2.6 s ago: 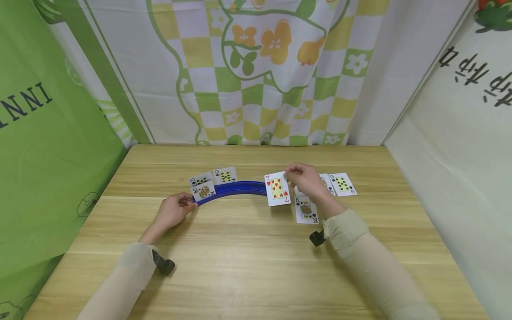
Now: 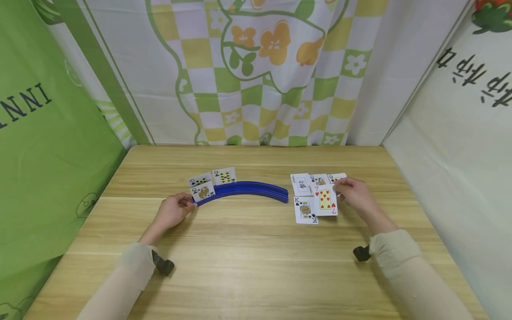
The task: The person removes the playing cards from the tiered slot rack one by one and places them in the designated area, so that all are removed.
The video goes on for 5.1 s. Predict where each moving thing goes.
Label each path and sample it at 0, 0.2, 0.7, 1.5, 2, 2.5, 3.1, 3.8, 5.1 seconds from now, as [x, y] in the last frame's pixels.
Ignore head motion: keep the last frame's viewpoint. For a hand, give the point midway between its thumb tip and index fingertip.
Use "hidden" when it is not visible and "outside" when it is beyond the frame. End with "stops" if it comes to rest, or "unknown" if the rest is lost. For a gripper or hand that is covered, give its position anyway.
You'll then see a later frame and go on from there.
right hand: [337, 186] [338, 187] [339, 193] [342, 198] [334, 192] [325, 190] [313, 183] [296, 177] [276, 175]

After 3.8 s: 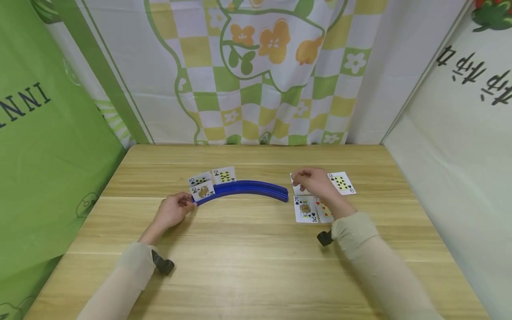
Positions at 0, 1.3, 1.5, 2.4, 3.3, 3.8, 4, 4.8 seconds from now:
right hand: [296, 176] [276, 174] [272, 174] [258, 172] [248, 171] [242, 169] [239, 169] [236, 169]

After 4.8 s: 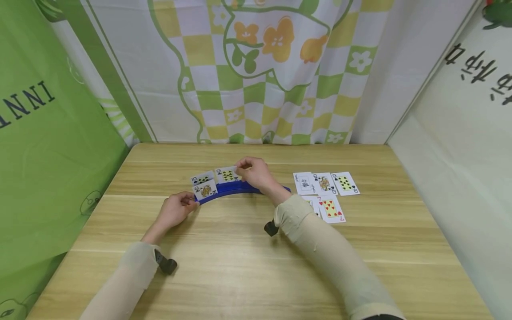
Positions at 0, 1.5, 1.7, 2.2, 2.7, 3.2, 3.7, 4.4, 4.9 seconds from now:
ten of clubs card: [228, 175] [243, 179] [248, 179] [256, 179] [267, 180] [274, 179] [283, 179] [299, 180] [312, 182]
right hand: [239, 168] [253, 168] [257, 167] [266, 167] [277, 167] [285, 167] [293, 166] [310, 167] [323, 168]

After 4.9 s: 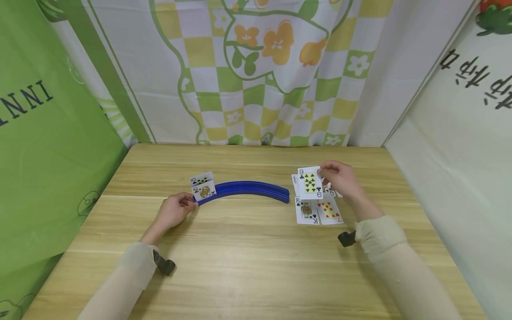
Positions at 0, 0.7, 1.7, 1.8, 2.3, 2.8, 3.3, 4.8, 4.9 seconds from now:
ten of clubs card: [310, 183] [327, 186] [348, 196] [349, 198] [352, 205] [355, 212] stops
right hand: [321, 169] [336, 172] [357, 181] [358, 182] [360, 189] [362, 198] [365, 198] [331, 185] [329, 184]

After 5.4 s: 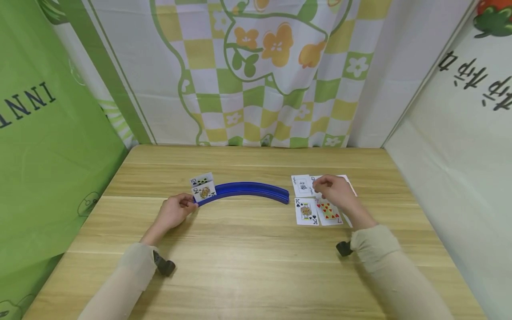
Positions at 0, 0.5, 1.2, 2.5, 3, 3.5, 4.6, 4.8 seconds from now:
right hand: [317, 185] [303, 182] [285, 184] [255, 184] [245, 183] [237, 183] [223, 184] [220, 184]

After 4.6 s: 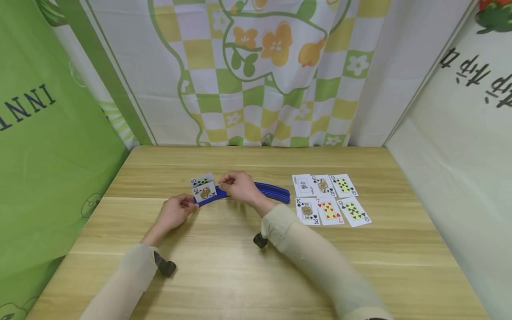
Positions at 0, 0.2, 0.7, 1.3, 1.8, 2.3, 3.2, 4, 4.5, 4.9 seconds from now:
queen of clubs card: [205, 192] [205, 192] [205, 192] [206, 193] [210, 194] [217, 195] [237, 194] [255, 197] [269, 202] [278, 205]
right hand: [223, 184] [220, 184] [217, 183] [217, 185] [219, 183] [226, 184] [246, 182] [263, 184] [279, 188] [287, 191]

